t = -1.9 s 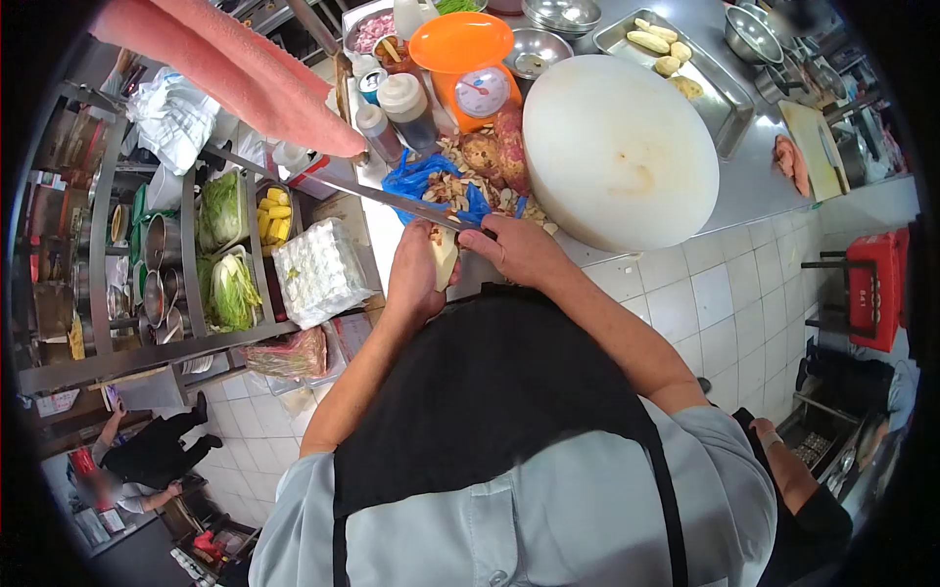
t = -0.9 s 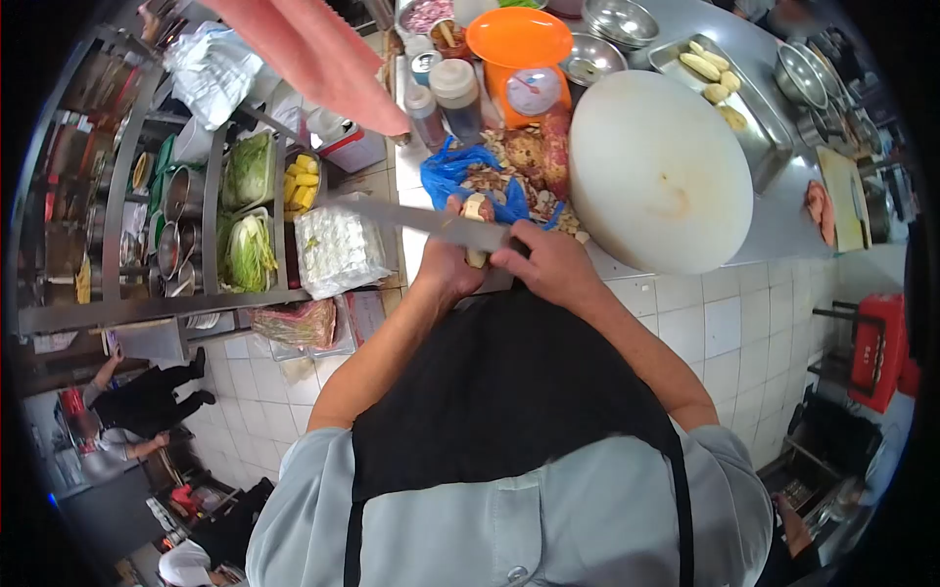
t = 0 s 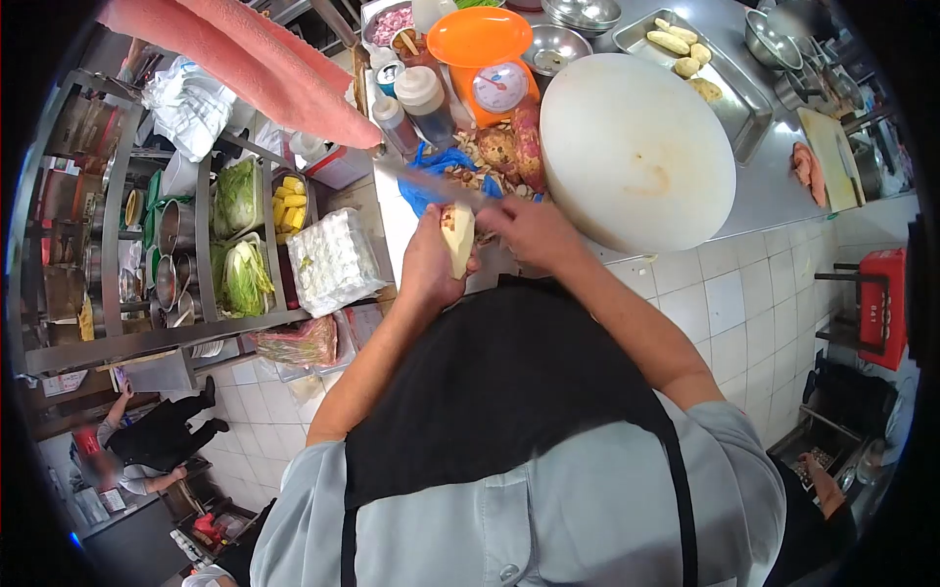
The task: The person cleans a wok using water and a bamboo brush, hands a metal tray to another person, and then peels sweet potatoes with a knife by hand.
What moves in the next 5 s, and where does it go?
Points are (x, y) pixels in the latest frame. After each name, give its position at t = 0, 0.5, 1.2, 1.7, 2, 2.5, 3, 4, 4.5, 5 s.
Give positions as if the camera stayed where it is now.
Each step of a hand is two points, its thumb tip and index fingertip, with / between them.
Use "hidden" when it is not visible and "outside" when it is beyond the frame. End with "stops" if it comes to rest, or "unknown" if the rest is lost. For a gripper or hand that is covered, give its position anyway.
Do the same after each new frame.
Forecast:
long kitchen knife: (438, 185) (438, 154) (432, 164) (434, 165) (407, 208) (438, 172) (398, 234) (428, 181) (432, 192) (437, 197)
right hand: (480, 226)/(504, 233) (489, 202)/(502, 213) (486, 210)/(503, 219) (491, 206)/(504, 216) (478, 230)/(497, 237) (490, 207)/(503, 215) (468, 252)/(496, 245) (484, 218)/(500, 225) (479, 224)/(499, 227) (482, 224)/(498, 232)

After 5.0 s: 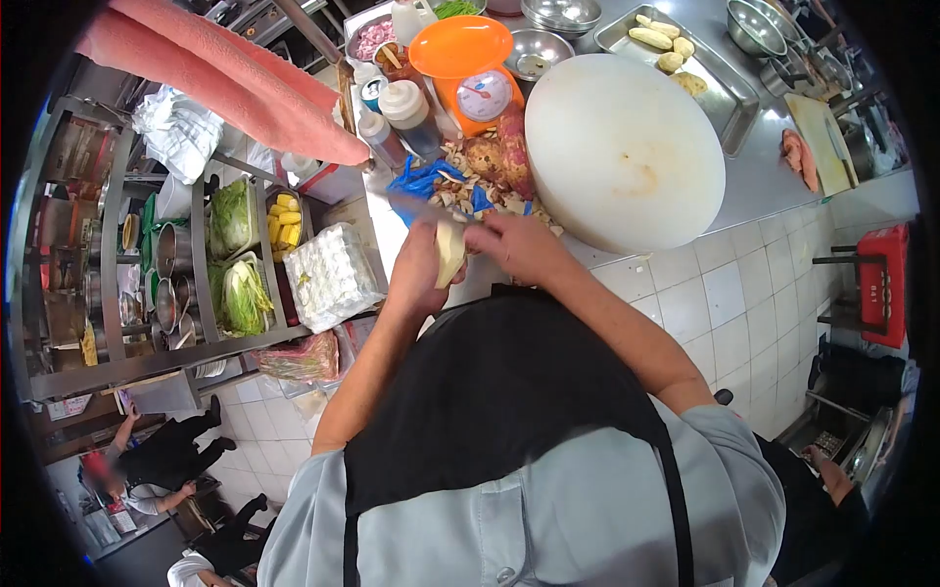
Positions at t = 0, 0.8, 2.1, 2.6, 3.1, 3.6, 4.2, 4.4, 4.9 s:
long kitchen knife: (426, 210) (430, 177) (446, 165) (389, 254) (393, 221) (421, 200) (391, 241) (427, 170) (417, 197)
long peeled sweet potato: (449, 252) (445, 244) (452, 248) (439, 235) (443, 244) (449, 248) (442, 239) stops
left hand: (429, 221)/(455, 225) (421, 210)/(452, 214) (432, 214)/(458, 222) (413, 206)/(442, 212) (422, 207)/(449, 212) (426, 213)/(451, 217) (420, 210)/(449, 213) stops
right hand: (471, 235)/(489, 241) (483, 215)/(500, 230) (493, 201)/(503, 218) (457, 265)/(488, 252) (461, 244)/(479, 244) (474, 223)/(484, 227) (461, 249)/(485, 246) (483, 214)/(490, 224) (466, 228)/(485, 238)

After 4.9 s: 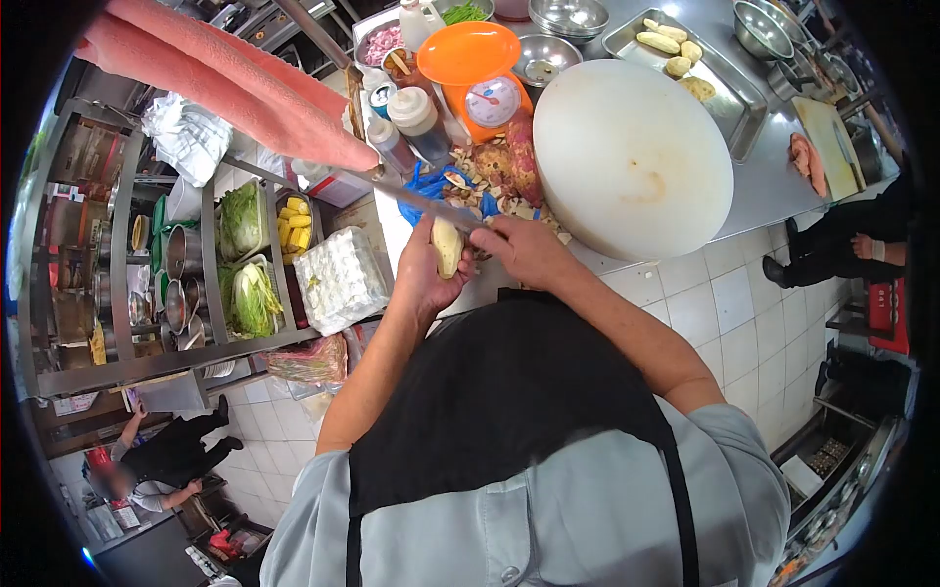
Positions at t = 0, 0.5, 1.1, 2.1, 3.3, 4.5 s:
long kitchen knife: (426, 204) (395, 242) (450, 176) (488, 191) (496, 165) (403, 263)
long peeled sweet potato: (446, 247) (450, 241) (451, 256) (663, 51) stops
round brownish sweet potato: (492, 161) (492, 161) (492, 161) (492, 161) (446, 223) (454, 254)
left hand: (428, 214)/(457, 220) (423, 217)/(450, 224) (427, 231)/(457, 233) (663, 17)/(673, 38) (432, 205)/(459, 205) (434, 236)/(454, 230)
right hand: (474, 235)/(493, 245) (465, 256)/(491, 255) (497, 218)/(506, 235) (520, 245)/(518, 244) (517, 239)/(529, 240) (470, 277)/(500, 272)

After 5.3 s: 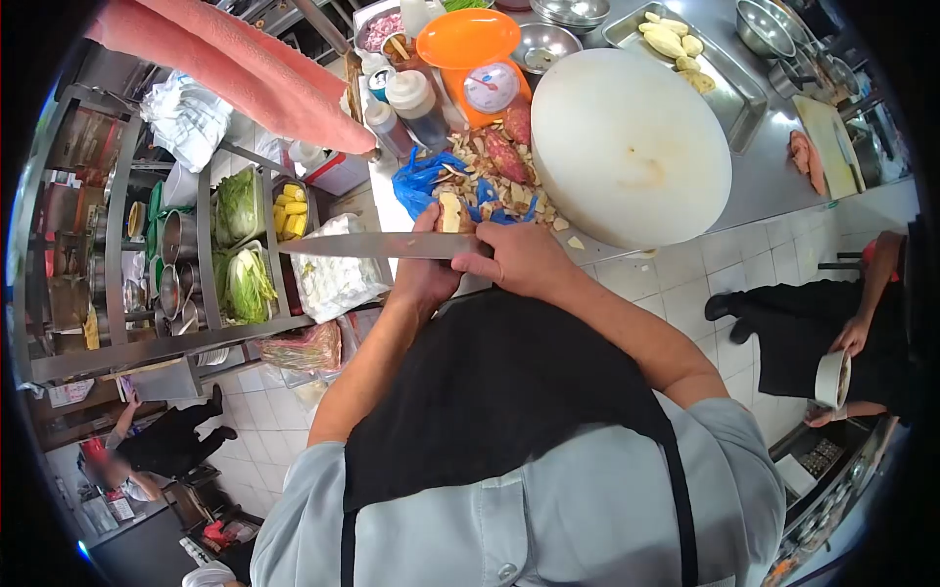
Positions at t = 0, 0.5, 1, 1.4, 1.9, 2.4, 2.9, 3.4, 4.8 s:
long kitchen knife: (394, 245) (405, 216) (416, 193) (428, 189) (395, 230) (412, 199) (403, 209) (422, 198) (439, 160)
right hand: (459, 262)/(493, 256) (463, 241)/(491, 244) (471, 225)/(500, 236) (479, 218)/(505, 232) (463, 247)/(494, 246) (471, 228)/(496, 238) (469, 232)/(491, 231) (478, 222)/(500, 231) (482, 198)/(488, 243)

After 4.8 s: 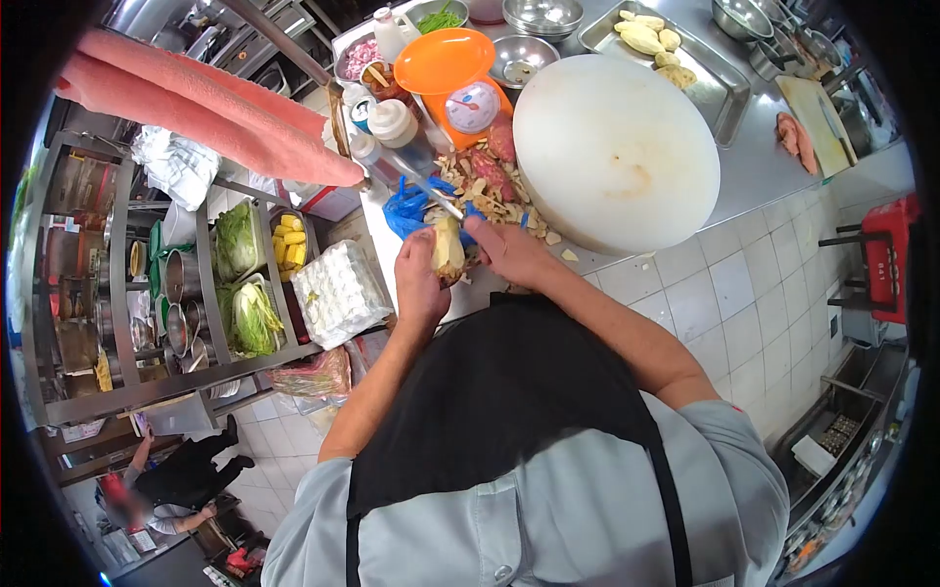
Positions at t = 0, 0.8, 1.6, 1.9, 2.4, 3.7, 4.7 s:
long kitchen knife: (426, 188) (433, 181) (434, 173) (412, 238) (425, 170) (440, 163) (401, 244)
left hand: (423, 234)/(440, 231) (417, 218)/(454, 221) (423, 219)/(449, 217) (422, 216)/(450, 215) (413, 214)/(452, 214) (422, 221)/(448, 218) (412, 221)/(441, 209)
right hand: (472, 222)/(482, 264) (482, 219)/(499, 242) (477, 224)/(495, 253) (462, 254)/(493, 254) (482, 214)/(494, 234) (484, 206)/(498, 255) (452, 259)/(480, 262)

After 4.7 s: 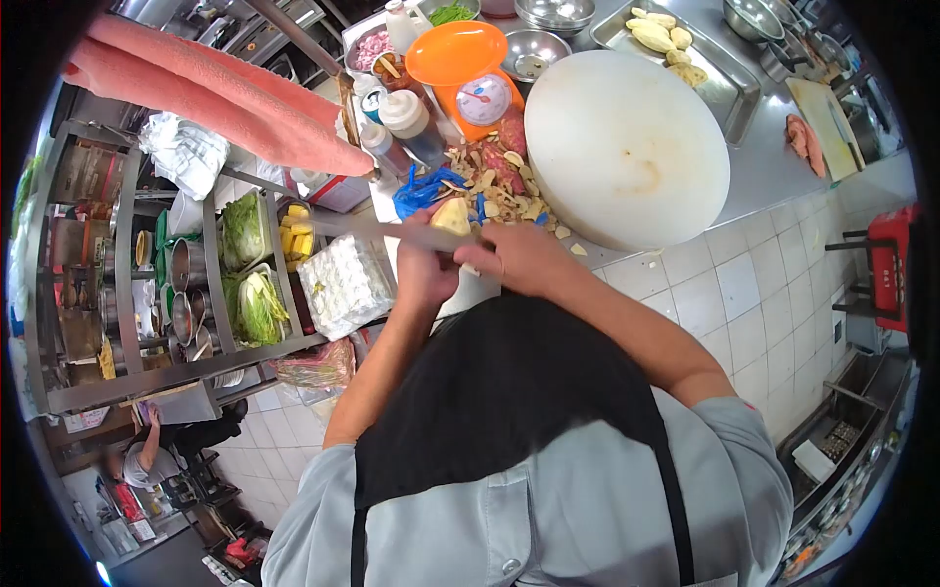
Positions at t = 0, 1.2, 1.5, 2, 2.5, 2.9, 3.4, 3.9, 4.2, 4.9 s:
long kitchen knife: (411, 233) (473, 130) (440, 163) (447, 165) (422, 189) (440, 163) (421, 209) (406, 235) (402, 231) (396, 242)
round brownish sweet potato: (449, 229) (409, 287) (447, 221) (451, 234) (445, 232) (443, 218) (450, 242) stops
left hand: (422, 211)/(451, 200) (223, 285)/(497, 145) (427, 198)/(457, 194) (431, 210)/(449, 210) (426, 208)/(455, 205) (406, 209)/(441, 194) (431, 222)/(461, 217) (431, 218)/(459, 222) stops
right hand: (462, 249)/(490, 254) (522, 182)/(523, 242) (500, 212)/(518, 237) (490, 201)/(508, 227) (477, 216)/(500, 225) (464, 225)/(476, 220) (472, 244)/(500, 231) (466, 255)/(501, 246) (464, 259)/(498, 248) (462, 259)/(489, 244)

